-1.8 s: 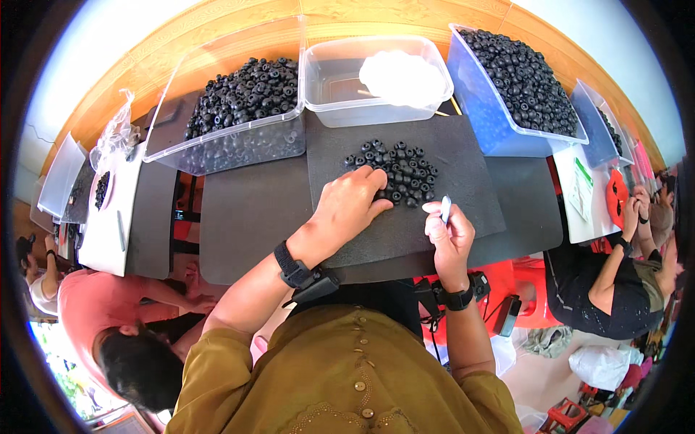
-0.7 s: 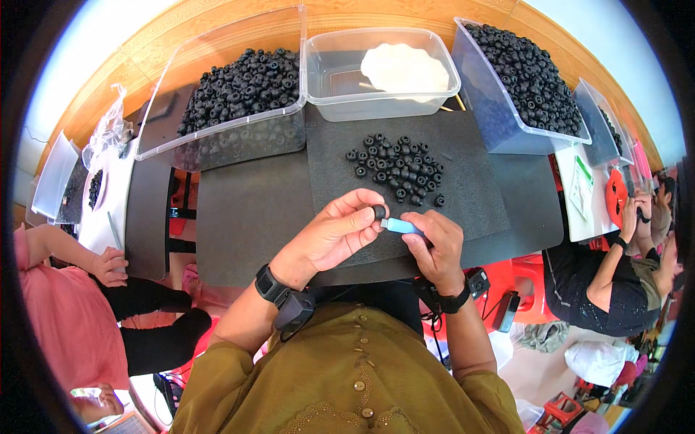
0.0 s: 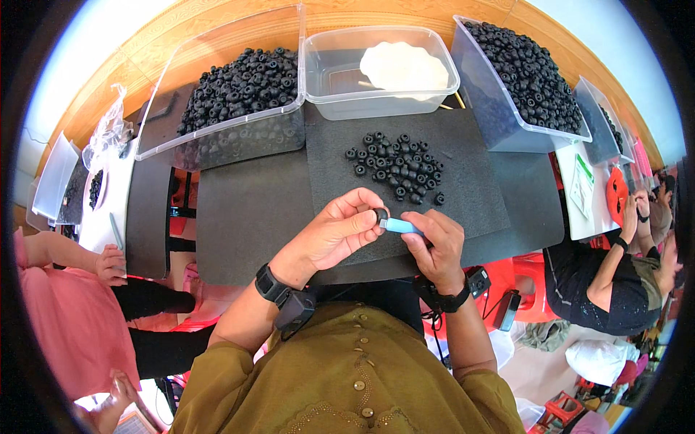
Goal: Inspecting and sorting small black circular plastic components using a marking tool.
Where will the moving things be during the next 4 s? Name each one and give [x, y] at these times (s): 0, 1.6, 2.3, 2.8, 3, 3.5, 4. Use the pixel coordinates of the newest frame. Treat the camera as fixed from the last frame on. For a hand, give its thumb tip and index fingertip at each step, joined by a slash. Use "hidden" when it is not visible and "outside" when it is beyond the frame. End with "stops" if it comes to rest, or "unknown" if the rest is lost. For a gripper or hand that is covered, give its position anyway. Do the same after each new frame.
blue-handled blade tool: [401, 226] [439, 209] [429, 216] [411, 222] [407, 223] stops
black round plastic component: [359, 170] [359, 170] [382, 203] [385, 207] [386, 207] [386, 212] hidden
left hand: [368, 214]/[374, 206] [313, 144]/[314, 126] [382, 209]/[384, 194] [372, 207]/[383, 195] stops
right hand: [400, 234]/[406, 218] [425, 219]/[425, 209] [417, 223]/[420, 210] [407, 230]/[410, 213] stops

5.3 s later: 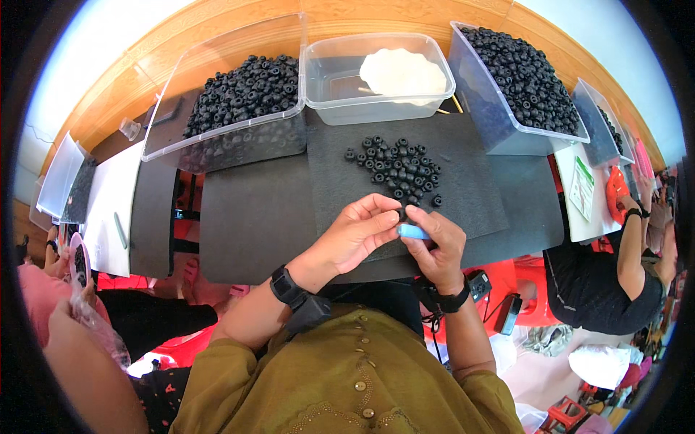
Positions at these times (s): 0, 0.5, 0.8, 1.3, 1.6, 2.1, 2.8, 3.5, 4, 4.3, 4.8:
blue-handled blade tool: [412, 231] [404, 237] [439, 220] [439, 217] [436, 216] [421, 224] [404, 226] [403, 225] [401, 226] [401, 228] [431, 217]
black round plastic component: [401, 214] [397, 204] [272, 93] hidden hidden hidden hidden hidden hidden hidden hidden
black round plastic component: hidden hidden hidden hidden [381, 191] [382, 211] [381, 211] [383, 214] [381, 215] [380, 219] [396, 221]
left hand: [388, 212]/[394, 204] [381, 205]/[389, 197] [276, 111]/[269, 97] [378, 180]/[380, 167] [382, 203]/[384, 189] [371, 209]/[379, 201] [368, 209]/[378, 200] [367, 210]/[378, 203] [368, 214]/[374, 207] [369, 216]/[374, 210] [388, 218]/[391, 214]
right hand: [402, 235]/[409, 206] [403, 239]/[404, 210] [422, 226]/[432, 200] [426, 221]/[434, 198] [422, 222]/[429, 201] [415, 230]/[418, 212] [403, 235]/[409, 218] [404, 231]/[410, 219] [403, 232]/[408, 220] [403, 232]/[407, 222] [421, 226]/[423, 214]

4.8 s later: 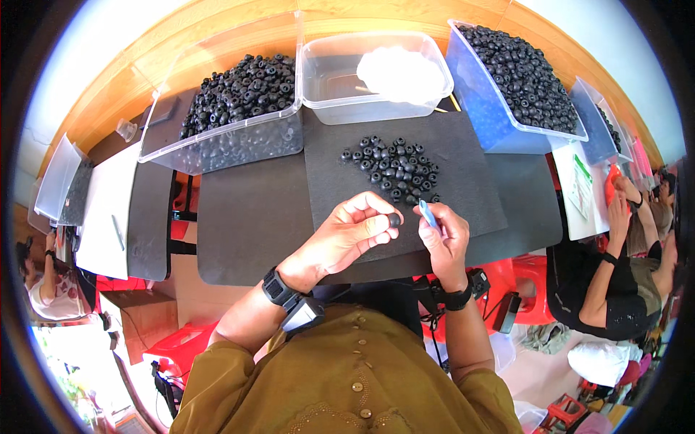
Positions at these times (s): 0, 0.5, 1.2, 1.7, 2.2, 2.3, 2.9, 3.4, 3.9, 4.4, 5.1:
blue-handled blade tool: [429, 216] [432, 217] [432, 213] [419, 222] [404, 226] [402, 226] [400, 225] [400, 225] [433, 205] [425, 222] [425, 218]
black round plastic component: [393, 220] [407, 224] hidden hidden hidden hidden hidden hidden hidden hidden hidden
black round plastic component: [346, 155] [346, 155] [345, 156] [371, 202] [377, 206] [377, 207] [381, 213] [378, 214] [381, 225] [410, 232] hidden
left hand: [385, 218]/[388, 213] [396, 220]/[398, 213] [344, 163]/[350, 149] [366, 207]/[372, 193] [365, 207]/[374, 194] [364, 207]/[374, 196] [368, 212]/[373, 203] [369, 216]/[370, 205] [378, 230]/[380, 219] [405, 237]/[406, 227] [349, 167]/[351, 152]
right hand: [419, 225]/[421, 214] [415, 226]/[418, 219] [417, 221]/[419, 213] [410, 227]/[412, 217] [401, 232]/[405, 218] [400, 233]/[406, 218] [400, 231]/[406, 217] [400, 231]/[406, 219] [430, 212]/[429, 207] [409, 235]/[413, 217] [412, 224]/[416, 216]

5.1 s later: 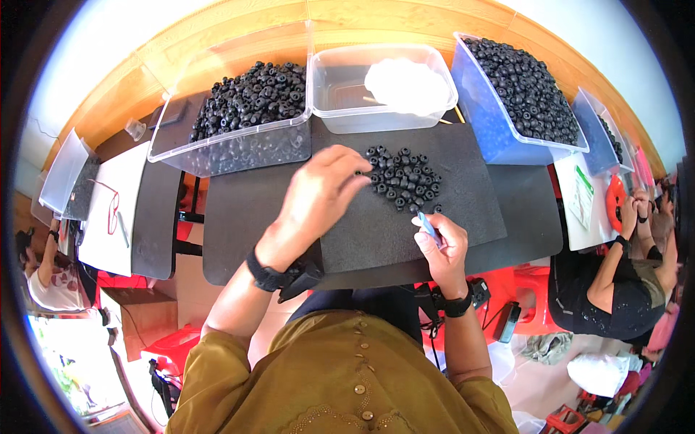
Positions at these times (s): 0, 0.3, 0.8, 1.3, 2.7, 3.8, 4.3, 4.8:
blue-handled blade tool: [428, 227] [427, 227] [412, 231] [403, 233] [400, 231] [424, 231] [437, 224] [433, 226]
black round plastic component: [355, 177] [354, 177] [380, 213] [381, 219] [382, 220] [404, 230] hidden hidden
left hand: [356, 176]/[358, 161] [359, 191]/[361, 175] [368, 211]/[375, 201] [369, 219]/[377, 207] [369, 219]/[378, 211] [398, 231]/[398, 220] [365, 180]/[370, 172] [371, 192]/[373, 183]
right hand: [415, 232]/[419, 224] [415, 233]/[419, 224] [407, 237]/[409, 223] [402, 240]/[405, 226] [402, 239]/[407, 226] [405, 242]/[410, 228] [418, 231]/[424, 220] [418, 230]/[422, 222]

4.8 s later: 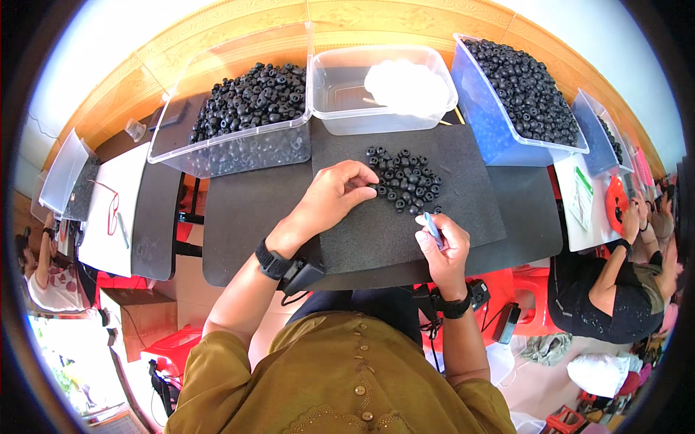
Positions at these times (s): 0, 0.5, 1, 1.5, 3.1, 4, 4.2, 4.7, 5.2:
blue-handled blade tool: [432, 227] [425, 230] [409, 231] [403, 233] [426, 231] [429, 228] [413, 233] [409, 234] [408, 233]
black round plastic component: [372, 186] [389, 212] [388, 215] [384, 217] [402, 237] [393, 214] [395, 223] [387, 218] [387, 220]
left hand: [371, 194]/[372, 184] [376, 217]/[389, 201] [376, 216]/[383, 203] [373, 219]/[379, 206] [394, 236]/[396, 226] [385, 216]/[386, 206] [388, 224]/[389, 213] [379, 221]/[381, 208] [379, 225]/[381, 212]
right hand: [417, 231]/[421, 223] [414, 233]/[417, 222] [408, 237]/[412, 226] [403, 239]/[408, 226] [409, 241]/[415, 224] [416, 238]/[419, 227] [413, 238]/[413, 228] [408, 238]/[410, 228] [406, 238]/[411, 229]

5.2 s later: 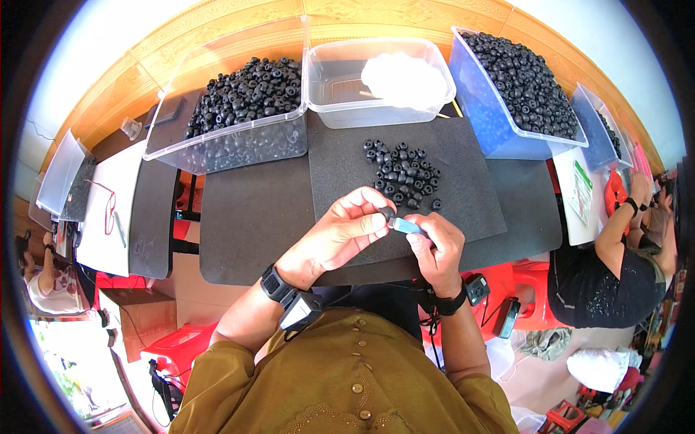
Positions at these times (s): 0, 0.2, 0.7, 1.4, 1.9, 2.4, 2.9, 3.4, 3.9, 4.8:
blue-handled blade tool: [407, 227] [412, 222] [432, 221] [432, 222] [446, 210] [441, 212] [420, 225] [405, 227] [402, 228] [429, 223]
black round plastic component: [387, 214] [389, 226] [390, 219] [411, 228] [256, 96] hidden hidden hidden hidden hidden
black round plastic component: [380, 184] [380, 184] [380, 184] [380, 184] [380, 184] [380, 188] [381, 209] [377, 209] [381, 213] [402, 226]
left hand: [378, 219]/[380, 205] [381, 236]/[384, 223] [380, 218]/[383, 211] [404, 231]/[408, 222] [268, 117]/[261, 97] [378, 197]/[383, 177] [369, 199]/[384, 196] [366, 208]/[379, 196] [368, 212]/[378, 205] [395, 226]/[398, 220]
right hand: [406, 232]/[410, 223] [419, 221]/[420, 215] [418, 227]/[421, 216] [414, 229]/[419, 219] [434, 219]/[431, 213] [429, 220]/[428, 214] [411, 227]/[416, 217] [401, 233]/[406, 223] [400, 234]/[405, 223] [413, 236]/[417, 221]

